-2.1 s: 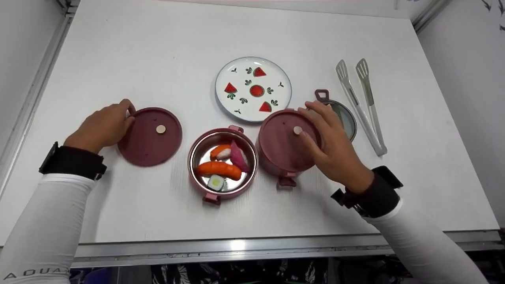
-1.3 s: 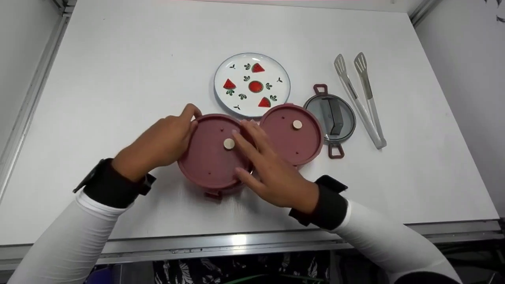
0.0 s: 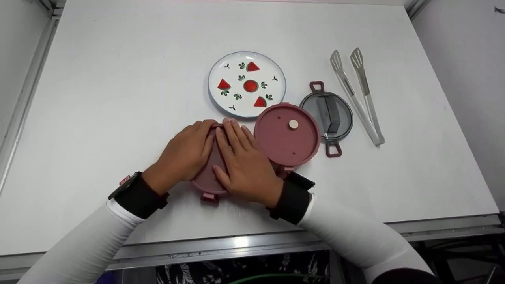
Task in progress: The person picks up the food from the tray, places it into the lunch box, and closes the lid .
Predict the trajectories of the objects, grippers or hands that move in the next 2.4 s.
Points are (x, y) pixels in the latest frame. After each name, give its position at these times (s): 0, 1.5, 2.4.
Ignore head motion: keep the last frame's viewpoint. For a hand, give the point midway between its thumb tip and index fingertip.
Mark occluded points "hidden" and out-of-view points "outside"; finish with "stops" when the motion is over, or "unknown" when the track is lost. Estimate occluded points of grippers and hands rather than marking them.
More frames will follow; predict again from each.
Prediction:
left hand: (222, 131) (236, 129) (211, 129)
right hand: (220, 149) (213, 196) (255, 182)

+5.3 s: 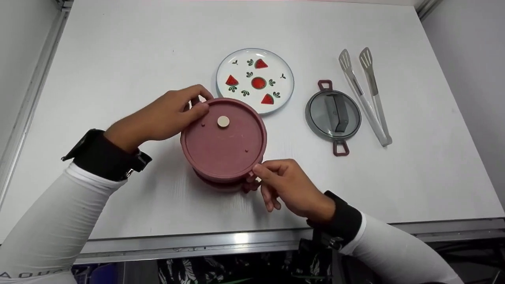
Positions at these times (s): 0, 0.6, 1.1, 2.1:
maroon round lid with cream valve: (223, 138) (226, 142) (226, 142) (245, 139)
pink round lunch box container: (223, 155) (226, 159) (225, 159) (244, 156)
pink round lunch box container: (222, 189) (222, 189) (222, 189) (240, 187)
left hand: (216, 108) (224, 110) (214, 112) (218, 143)
right hand: (255, 177) (258, 180) (275, 170) (286, 158)

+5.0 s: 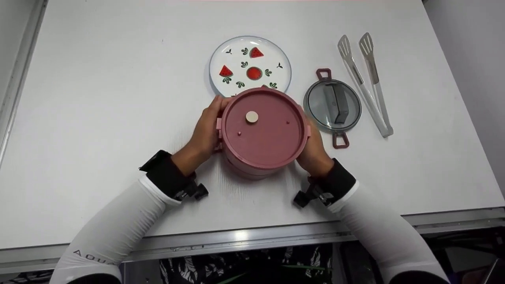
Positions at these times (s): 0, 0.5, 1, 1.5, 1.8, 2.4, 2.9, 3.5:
left hand: (236, 100) (240, 104) (242, 104) (238, 111) stops

